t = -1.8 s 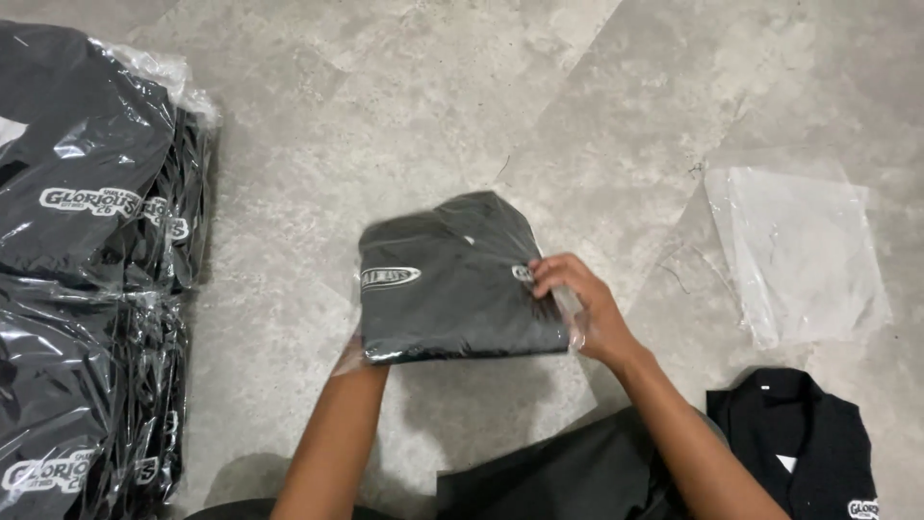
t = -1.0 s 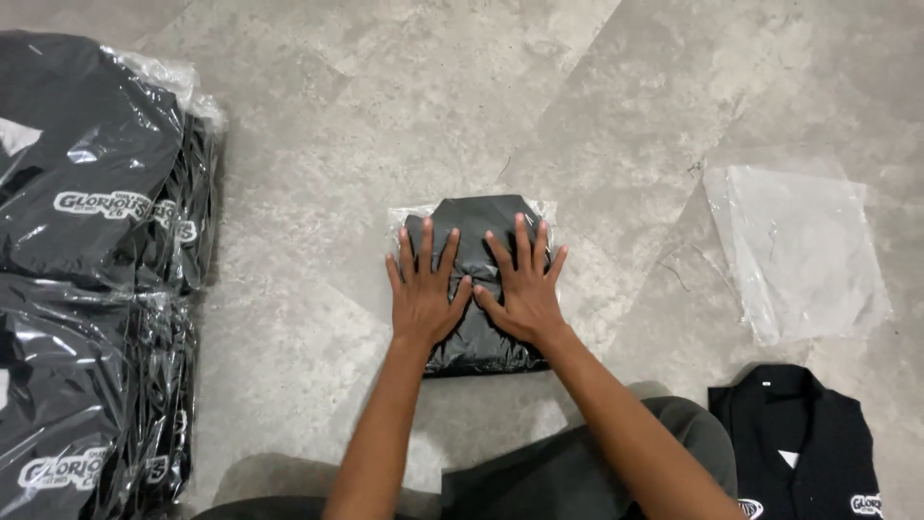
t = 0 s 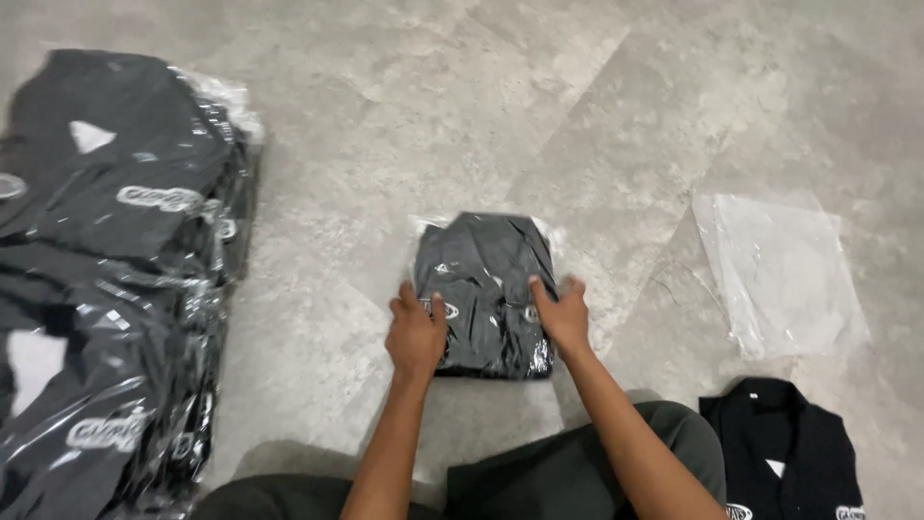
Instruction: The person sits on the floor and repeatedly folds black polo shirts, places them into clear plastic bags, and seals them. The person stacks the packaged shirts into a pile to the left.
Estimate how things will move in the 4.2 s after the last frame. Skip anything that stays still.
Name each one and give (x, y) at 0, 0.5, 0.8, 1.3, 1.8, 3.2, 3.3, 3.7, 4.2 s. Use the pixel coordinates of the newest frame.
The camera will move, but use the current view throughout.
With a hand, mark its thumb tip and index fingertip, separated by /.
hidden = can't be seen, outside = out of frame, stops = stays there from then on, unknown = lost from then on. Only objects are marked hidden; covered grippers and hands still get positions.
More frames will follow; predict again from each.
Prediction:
black polo shirt packed in clear bag: (485, 296) (375, 369) (87, 516) outside outside outside outside outside hidden
folded black polo shirt: (783, 459) (783, 459) (783, 459) (783, 459) (783, 459) (783, 459) (783, 459) (783, 459) (819, 512)
left hand: (437, 297)/(408, 285) (329, 325)/(312, 317) (23, 451)/outside outside outside outside outside (266, 449)/(231, 456) (695, 398)/(691, 352)
right hand: (530, 281)/(567, 279) (429, 330)/(434, 331) (205, 415)/(214, 413) outside outside/(177, 519) outside outside (425, 382)/(419, 351) (744, 401)/(750, 377)

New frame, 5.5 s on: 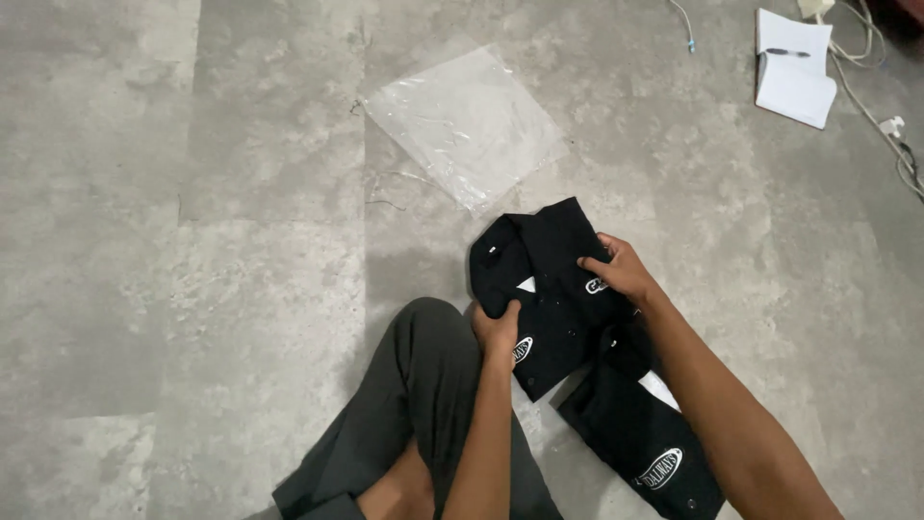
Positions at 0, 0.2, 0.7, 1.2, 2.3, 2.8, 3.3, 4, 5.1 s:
folded black polo shirt: (549, 296) (541, 279) (327, 223) (182, 332) (203, 332) stops
clear plastic bag: (465, 126) (465, 126) (465, 126) (465, 126) (462, 117) (455, 115) (392, 52) (246, 263) (176, 412)
left hand: (520, 299)/(495, 296) (514, 291)/(479, 282) (322, 240)/(257, 198) (99, 333)/(25, 321) (432, 200)/(439, 176) (446, 185)/(446, 161) (438, 182)/(427, 165) (190, 329)/(197, 310) (33, 500)/(35, 460)
right hand: (570, 262)/(578, 255) (566, 245)/(572, 233) (377, 155)/(364, 105) (244, 258)/(249, 231) (469, 145)/(466, 156) (489, 108)/(490, 115) (399, 139)/(404, 139) (184, 386)/(186, 351) (221, 272)/(219, 272)

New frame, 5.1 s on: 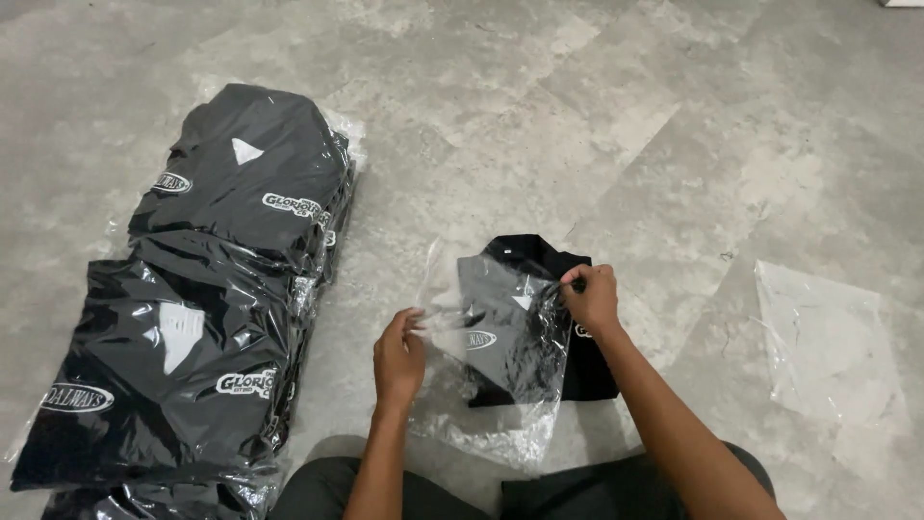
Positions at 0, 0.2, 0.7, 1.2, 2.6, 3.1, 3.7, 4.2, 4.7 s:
folded black polo shirt: (537, 321) (537, 321) (537, 321) (537, 321) (537, 331) (559, 318) (607, 324) (610, 323) (596, 336)
clear plastic bag: (491, 354) (499, 329) (580, 345) (576, 373) (409, 363) stops
left hand: (407, 336)/(421, 312) (430, 325)/(450, 306) (573, 451)/(585, 434) (518, 405)/(516, 371) (483, 374)/(459, 341) (473, 365)/(460, 345) (456, 362)/(447, 347) (459, 359)/(452, 348) (473, 360)/(467, 341)
right hand: (565, 286)/(564, 285) (565, 257)/(565, 256) (606, 247)/(613, 265) (648, 323)/(632, 322) (590, 302)/(584, 317) (601, 306)/(603, 303) (666, 336)/(664, 319) (684, 300)/(663, 324) (629, 347)/(638, 336)

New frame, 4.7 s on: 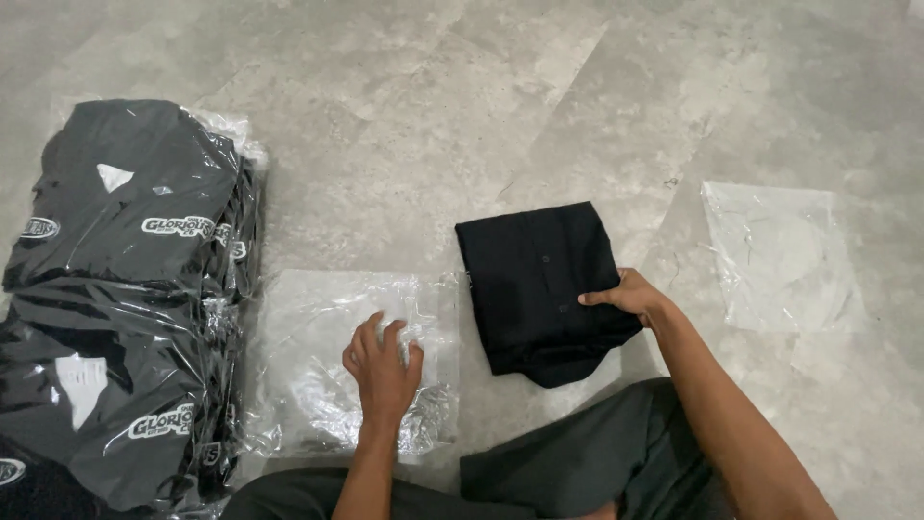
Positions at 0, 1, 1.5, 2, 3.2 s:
folded black polo shirt: (543, 293) (540, 315) (543, 312) (547, 316) (572, 341)
left hand: (412, 346)/(403, 327) (498, 326)/(470, 321) (503, 325)/(467, 311) (509, 329)/(479, 308) (413, 374)/(392, 349)
right hand: (576, 299)/(587, 286) (575, 319)/(589, 286) (583, 312)/(589, 281) (583, 313)/(591, 281) (566, 335)/(592, 306)

